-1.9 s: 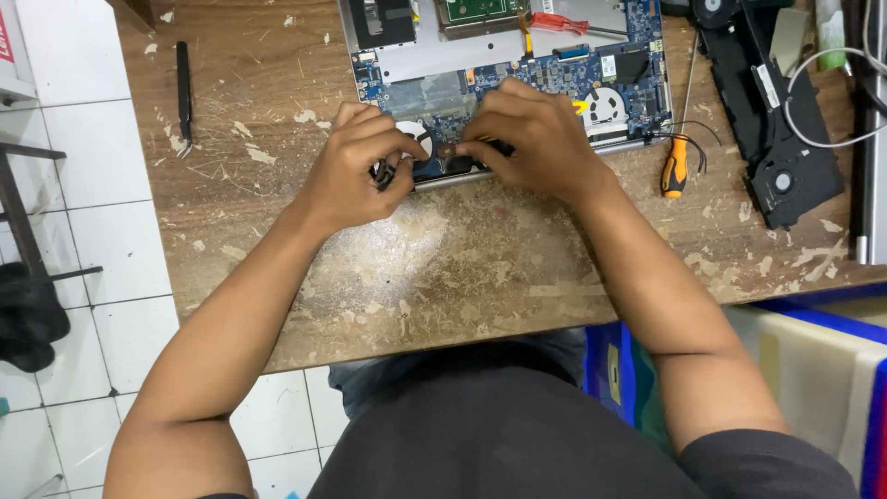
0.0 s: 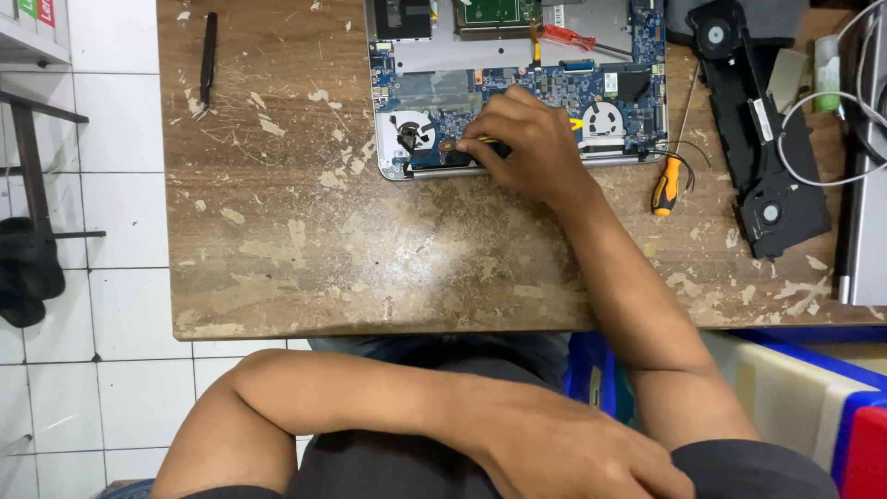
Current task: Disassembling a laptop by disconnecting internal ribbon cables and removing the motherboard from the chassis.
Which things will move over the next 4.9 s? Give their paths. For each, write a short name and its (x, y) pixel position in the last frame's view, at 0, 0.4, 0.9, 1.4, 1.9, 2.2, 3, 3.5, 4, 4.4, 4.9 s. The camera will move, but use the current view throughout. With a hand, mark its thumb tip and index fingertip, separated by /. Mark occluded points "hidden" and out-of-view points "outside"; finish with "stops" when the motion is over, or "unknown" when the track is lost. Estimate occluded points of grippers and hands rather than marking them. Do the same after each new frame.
small yellow-handled brush: (488, 139) (574, 128) (569, 123) (572, 125) (575, 128) (487, 143) (474, 123) (481, 136) stops
black ribbon cable: (407, 136) (407, 136) (404, 147) (395, 148) (399, 146) (392, 147) stops
left hand: (594, 498)/outside (512, 224)/(510, 210) (440, 153)/(434, 132) (426, 139)/(427, 135) (425, 142)/(413, 144) (427, 142)/(403, 146) (413, 142)/(417, 146) stops
right hand: (456, 143)/(468, 142) (465, 141)/(472, 140) (455, 133)/(462, 132) (455, 133)/(466, 135) (462, 143)/(469, 140) (474, 150)/(477, 133) (488, 125)/(478, 125) (489, 139)/(490, 136) (481, 143)/(484, 142) (483, 143)/(484, 142) (489, 142)/(489, 139)

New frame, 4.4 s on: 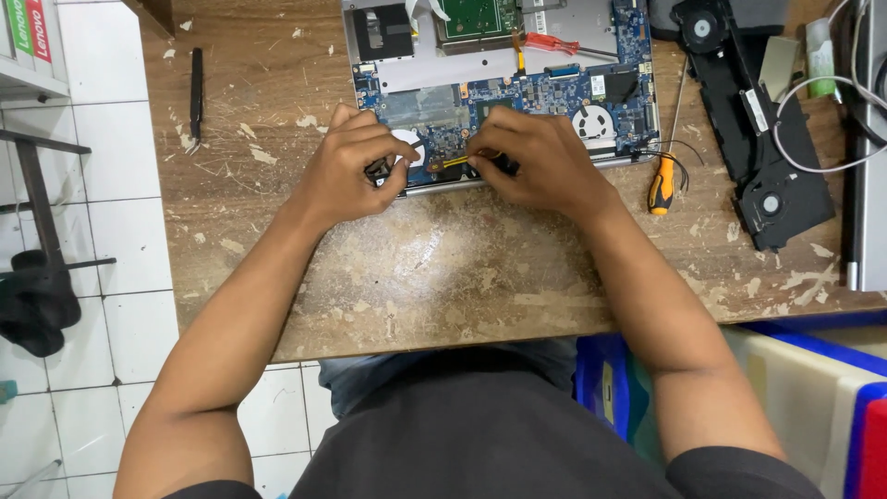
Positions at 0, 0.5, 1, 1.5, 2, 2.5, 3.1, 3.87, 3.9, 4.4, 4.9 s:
left hand: (406, 161)/(409, 165) (404, 162)/(409, 165) (406, 162)/(409, 165) (405, 162)/(408, 165) (406, 162)/(407, 166) (406, 162)/(408, 166) (406, 162)/(409, 165) (405, 160)/(416, 161) (405, 161)/(416, 161) (399, 162)/(417, 164) (392, 173)/(419, 171)

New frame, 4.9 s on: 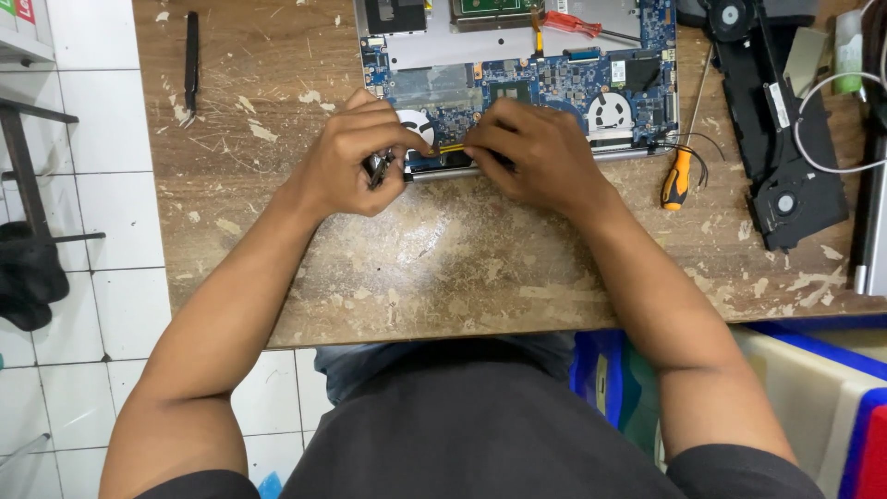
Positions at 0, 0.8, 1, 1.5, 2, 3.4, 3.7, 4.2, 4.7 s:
small yellow-handled brush: (459, 147) (425, 159) (416, 152) (423, 146) (417, 151) (470, 110) (480, 121) (454, 88) (438, 110)
blue laptop motherboard: (527, 83) (527, 83) (527, 83) (527, 83) (527, 83) (527, 83) (527, 83) (518, 93) (506, 115)
black ribbon cable: (377, 166) (393, 164) (384, 202) (370, 196) (367, 195) (404, 137) (406, 146) (384, 179) (367, 190)
left hand: (399, 156)/(427, 155) (365, 153)/(411, 96) (372, 168)/(429, 126) (369, 169)/(395, 182) (371, 169)/(390, 185) (410, 155)/(399, 131) (423, 179)/(407, 140) (406, 177)/(405, 169) (374, 180)/(360, 195)
right hand: (466, 143)/(467, 141) (438, 158)/(443, 160) (433, 154)/(430, 156) (442, 140)/(442, 144) (432, 147)/(434, 152) (478, 111)/(483, 110) (477, 121)/(489, 115) (452, 158)/(438, 66) (437, 174)/(420, 84)

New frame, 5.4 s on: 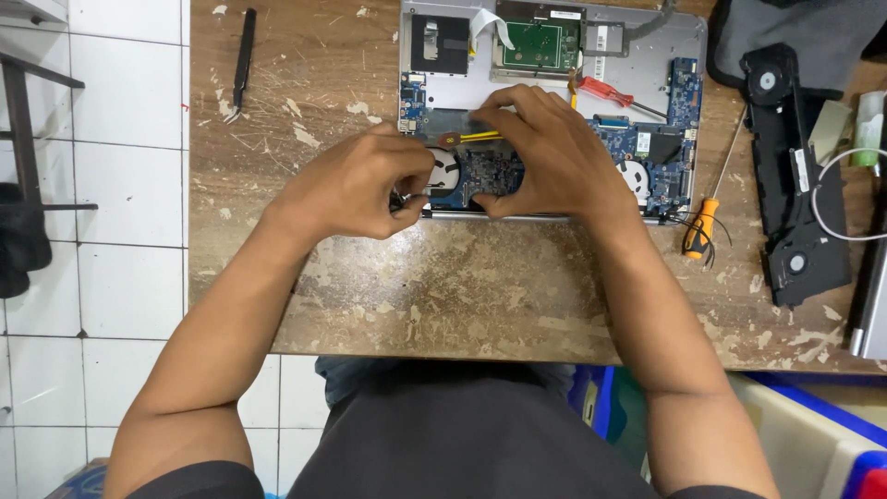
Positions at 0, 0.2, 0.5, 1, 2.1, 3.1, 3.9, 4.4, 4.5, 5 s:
small yellow-handled brush: (486, 136) (489, 136) (492, 137) (520, 144) (549, 153) (527, 191) (615, 161) (579, 173) (583, 159) (599, 141)
blue laptop motherboard: (547, 148) (550, 147) (551, 149) (566, 152) (569, 159) (550, 195) (476, 229) (468, 229) (470, 227) (476, 216)
open silver laptop chassis: (552, 89) (552, 89) (552, 89) (552, 89) (552, 89) (552, 89) (549, 106) (549, 95) (553, 75) (546, 57)
black ribbon cable: (401, 200) (400, 185) (434, 62) stops
left hand: (415, 193)/(411, 204) (433, 190)/(425, 177) (419, 156)/(404, 89) (425, 122)/(402, 58) (411, 110)/(412, 70) (433, 190)/(481, 130) (369, 191)/(430, 159) (373, 183)/(444, 145) (379, 185)/(444, 143) (376, 185)/(436, 141)
right hand: (477, 202)/(475, 117) (476, 201)/(475, 117) (479, 200)/(476, 117) (491, 221)/(503, 110) (539, 226)/(544, 116) (501, 277)/(514, 148) (583, 187)/(615, 169) (566, 214)/(579, 173) (558, 195)/(582, 159) (590, 160)/(591, 134)

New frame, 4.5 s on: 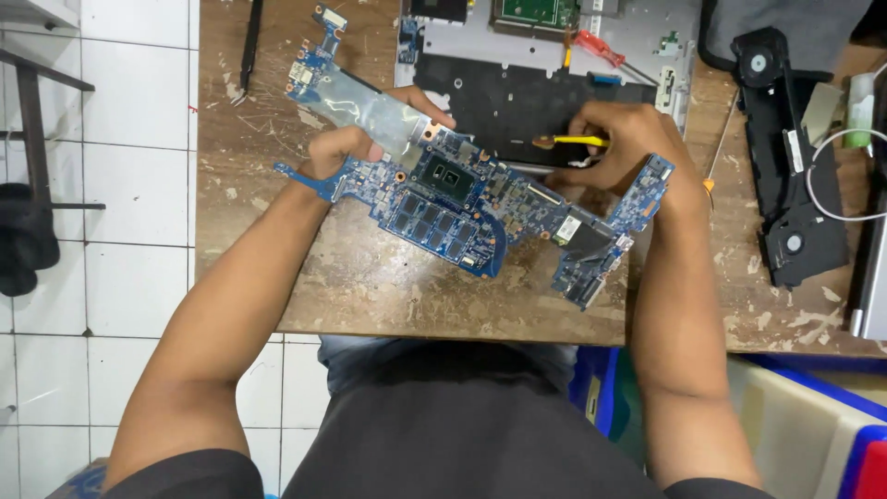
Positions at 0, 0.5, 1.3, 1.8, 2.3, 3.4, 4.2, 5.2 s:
small yellow-handled brush: (578, 140) (593, 121) (548, 188) (550, 178) (558, 183) (566, 150) (513, 178) (506, 179)
blue laptop motherboard: (464, 186) (464, 180) (475, 178) (484, 185) (501, 191) stops
open silver laptop chassis: (547, 58) (539, 38) (541, 52) stops
left hand: (378, 157)/(441, 119) (375, 159)/(434, 118) (408, 145)/(432, 130) (397, 119)/(366, 151) (413, 105)/(399, 79) (402, 109)/(375, 122) (478, 217)/(477, 164) (476, 206)/(474, 169)
right hand: (554, 177)/(576, 140) (585, 140)/(584, 114) (535, 201)/(527, 184) (545, 202)/(537, 187) (552, 210)/(556, 202) (557, 185)/(571, 170) (523, 179)/(531, 178) (514, 180)/(525, 183)

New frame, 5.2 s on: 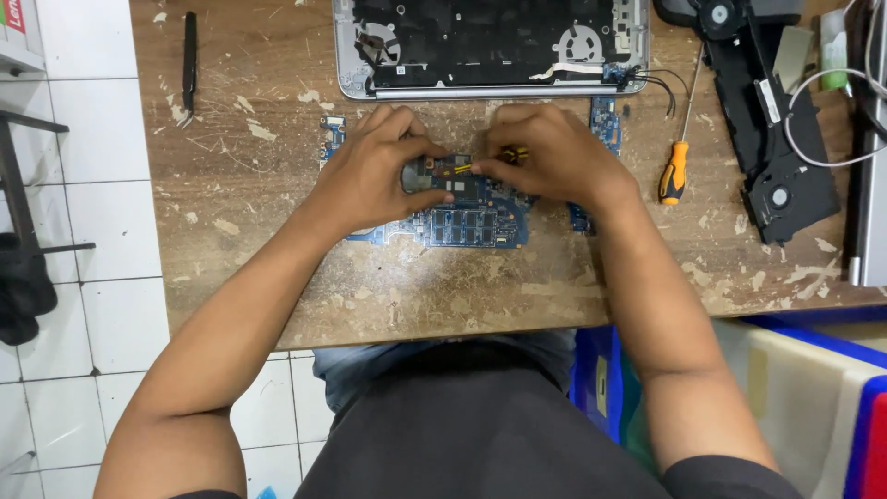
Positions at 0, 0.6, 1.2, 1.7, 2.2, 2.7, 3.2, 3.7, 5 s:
small yellow-handled brush: (471, 168) (486, 149) (456, 191) (449, 193) (436, 182) (434, 181) (442, 189) (450, 175) (457, 193)
blue laptop motherboard: (474, 186) (474, 186) (474, 186) (457, 186) stops
left hand: (445, 200)/(438, 162) (447, 195)/(442, 157) (438, 171)/(439, 155) (435, 164)/(436, 149) (432, 160)/(431, 145) (431, 160)/(430, 148) (432, 160)/(430, 150) (440, 171)/(429, 155) (429, 165)/(428, 151)
right hand: (480, 168)/(492, 169) (486, 152)/(508, 150) (462, 193)/(483, 185) (455, 197)/(477, 188) (440, 185)/(460, 175) (439, 186)/(460, 178) (446, 189)/(469, 182) (461, 175)/(464, 171) (466, 192)/(475, 193)

